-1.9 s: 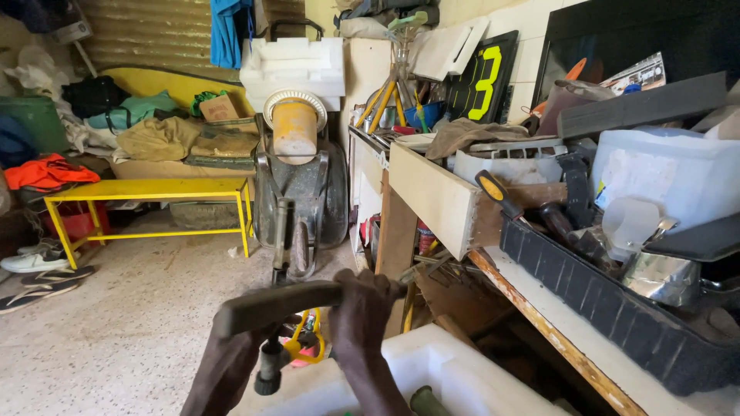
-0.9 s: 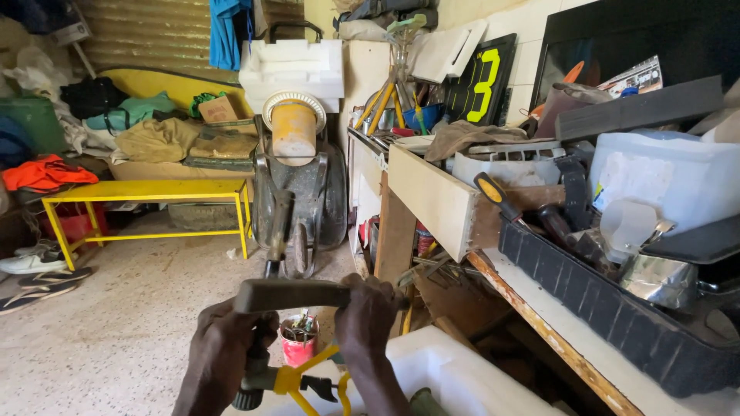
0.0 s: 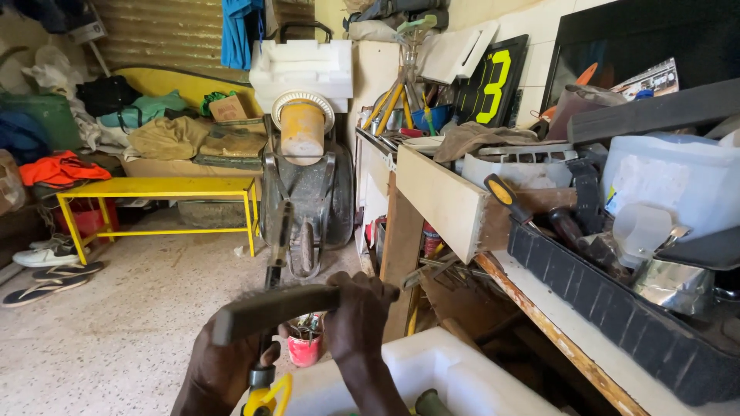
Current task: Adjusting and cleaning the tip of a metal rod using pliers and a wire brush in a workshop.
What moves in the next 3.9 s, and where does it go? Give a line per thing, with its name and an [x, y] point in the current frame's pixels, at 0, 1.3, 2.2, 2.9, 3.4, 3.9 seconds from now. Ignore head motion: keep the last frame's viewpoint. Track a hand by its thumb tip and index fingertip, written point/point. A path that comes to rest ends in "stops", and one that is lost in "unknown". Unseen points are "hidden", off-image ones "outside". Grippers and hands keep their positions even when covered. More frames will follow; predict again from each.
metal rod with clear end and yellow loop fitting: [271, 289] [271, 322] [266, 297] [264, 338] [261, 340] [267, 335]
black-handled wire brush: [308, 300] [332, 299] [296, 311] [311, 305] [313, 306] [305, 304]
left hand: [246, 303]/[285, 301] [258, 309]/[273, 317] [251, 305]/[279, 303] stops
right hand: [334, 304]/[329, 285] [357, 303]/[349, 292] [314, 305]/[320, 291] [335, 307]/[334, 294] [330, 303]/[332, 293] [318, 301]/[321, 292]

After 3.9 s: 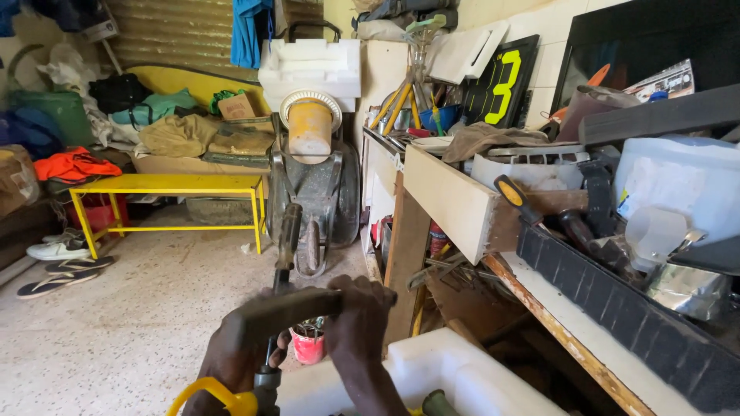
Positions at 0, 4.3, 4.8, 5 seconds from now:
metal rod with clear end and yellow loop fitting: [275, 333] [211, 308] [220, 316] [221, 318]
black-handled wire brush: [312, 303] [427, 378] stops
left hand: [262, 300]/[292, 299] [199, 298]/[228, 297] [206, 299]/[235, 296] [209, 299]/[235, 298]

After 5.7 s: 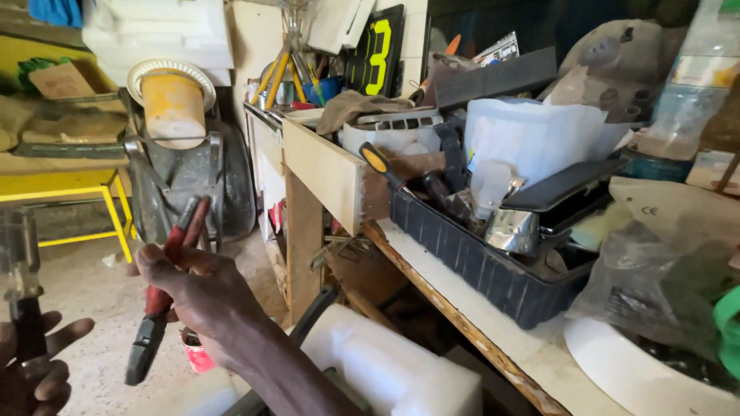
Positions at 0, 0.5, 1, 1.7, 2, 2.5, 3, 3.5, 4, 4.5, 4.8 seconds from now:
metal rod with clear end and yellow loop fitting: [30, 337] [48, 338] [59, 337] [63, 338] [79, 329] [99, 308] [111, 286] [115, 285] [99, 288] [40, 303] [24, 307]
red-handled pliers: [162, 295] [146, 304] [162, 322] [169, 315] [163, 315] [190, 299] [191, 280] [200, 297] [191, 295] [140, 303] [128, 321]
left hand: [8, 327]/[61, 312] [29, 327]/[71, 317] [33, 320]/[79, 314] [31, 312]/[79, 304] [49, 308]/[96, 301] [68, 296]/[118, 275] [92, 296]/[143, 283] [100, 295]/[150, 286] [83, 298]/[138, 284] [44, 308]/[93, 300] [16, 323]/[68, 306]
right hand: [143, 248]/[132, 271] [161, 251]/[148, 277] [206, 269]/[186, 285] [217, 268]/[196, 282] [212, 269]/[192, 283] [234, 257]/[216, 274] [237, 250]/[217, 262] [235, 247]/[220, 246] [232, 245]/[200, 257] [178, 242]/[151, 261] [158, 262]/[151, 270]

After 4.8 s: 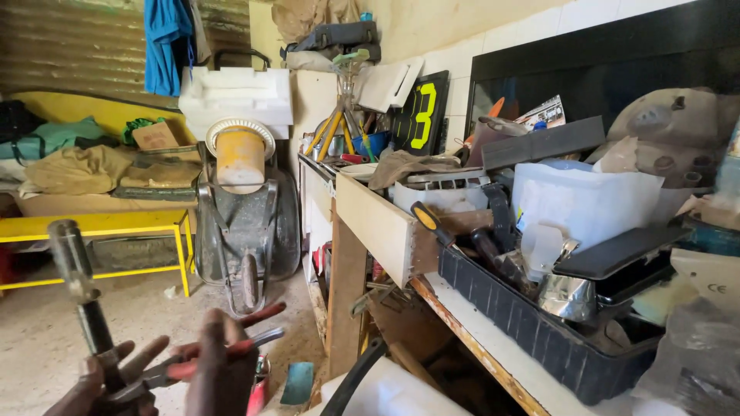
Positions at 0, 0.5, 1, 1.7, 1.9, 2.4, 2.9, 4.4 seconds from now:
metal rod with clear end and yellow loop fitting: [102, 344] [158, 338] [68, 336] [44, 349] [38, 351] [87, 335] [26, 351] [89, 338]
red-handled pliers: [185, 367] [231, 359] [154, 324] [127, 359] [115, 366] [180, 345] [93, 371] [176, 349]
left hand: [93, 359]/[136, 346] [145, 349]/[182, 343] [54, 342]/[102, 329] [34, 352]/[80, 343] [33, 353]/[76, 346] [69, 346]/[117, 335] [25, 354]/[63, 347] [72, 351]/[119, 334]
right hand: [218, 312]/[209, 318] [272, 316]/[237, 326] [186, 277]/[161, 290] [159, 309]/[140, 317] [136, 327]/[125, 327] [214, 306]/[187, 318] [105, 338]/[99, 348] [210, 307]/[185, 321]

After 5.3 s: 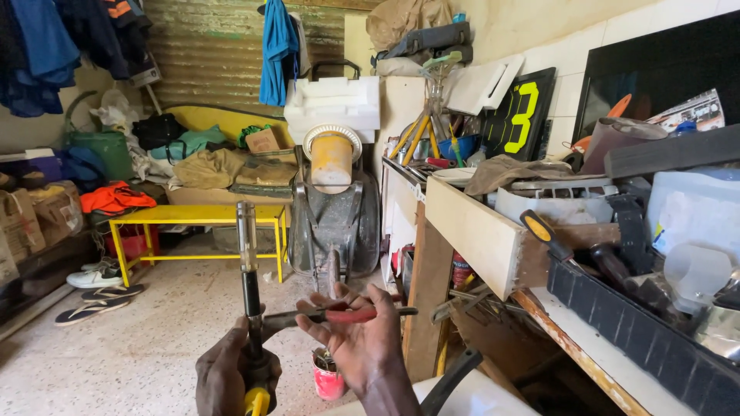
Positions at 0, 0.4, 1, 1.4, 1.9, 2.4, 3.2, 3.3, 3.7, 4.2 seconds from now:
metal rod with clear end and yellow loop fitting: [252, 310] [255, 309] [243, 311] [245, 310] [260, 308] [263, 308] [258, 311] [262, 311] [292, 312] [272, 315]
red-handled pliers: [333, 315] [330, 316] [307, 329] [335, 309] [321, 314] [325, 311] [321, 315] [324, 315] [350, 323] [336, 317]
left hand: [240, 319]/[271, 312] [242, 316]/[269, 306] [234, 322]/[259, 315] [234, 318]/[270, 318] [238, 317]/[279, 322] [249, 314]/[270, 309] [242, 312]/[303, 344] [246, 309]/[303, 346] [275, 312]/[319, 317] [258, 323]/[290, 307]
right hand: [372, 285]/[334, 290] [373, 282]/[329, 283] [343, 281]/[298, 311] [391, 273]/[330, 303] [376, 275]/[316, 302] [377, 275]/[332, 278] [374, 276]/[336, 278] [377, 278]/[339, 281] [397, 289]/[348, 297] [392, 280]/[355, 274]

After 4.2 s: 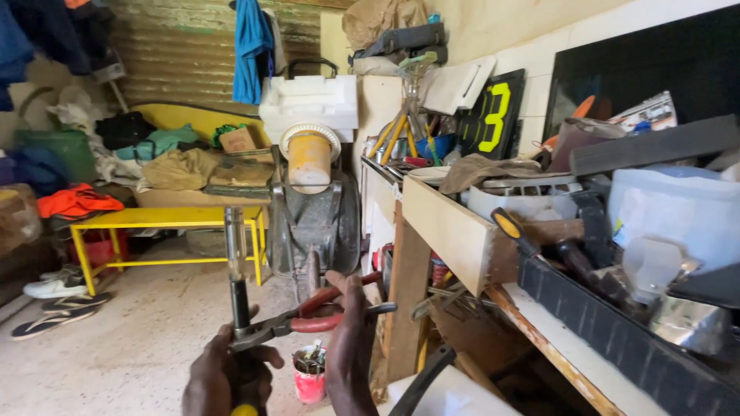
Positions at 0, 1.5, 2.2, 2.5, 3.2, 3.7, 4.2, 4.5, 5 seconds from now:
metal rod with clear end and yellow loop fitting: [240, 319] [227, 318] [235, 313] [214, 314] [245, 312] [192, 321] [197, 331] [215, 328] [242, 323]
red-handled pliers: [305, 319] [289, 322] [306, 324] [287, 321] [315, 321] [258, 307] [264, 330] [282, 328] [313, 330]
left hand: [225, 328]/[260, 310] [213, 318]/[251, 351] [220, 316]/[248, 302] [203, 319]/[236, 336] [232, 317]/[265, 304] [181, 323]/[219, 349] [195, 339]/[216, 338] [213, 337]/[234, 324] [233, 331]/[262, 315]
right hand: [361, 280]/[325, 274] [330, 283]/[308, 282] [359, 288]/[330, 284] [334, 279]/[313, 286] [362, 287]/[327, 288] [289, 263]/[269, 269] [287, 292]/[303, 270] [308, 292]/[315, 270] [351, 299]/[322, 303]

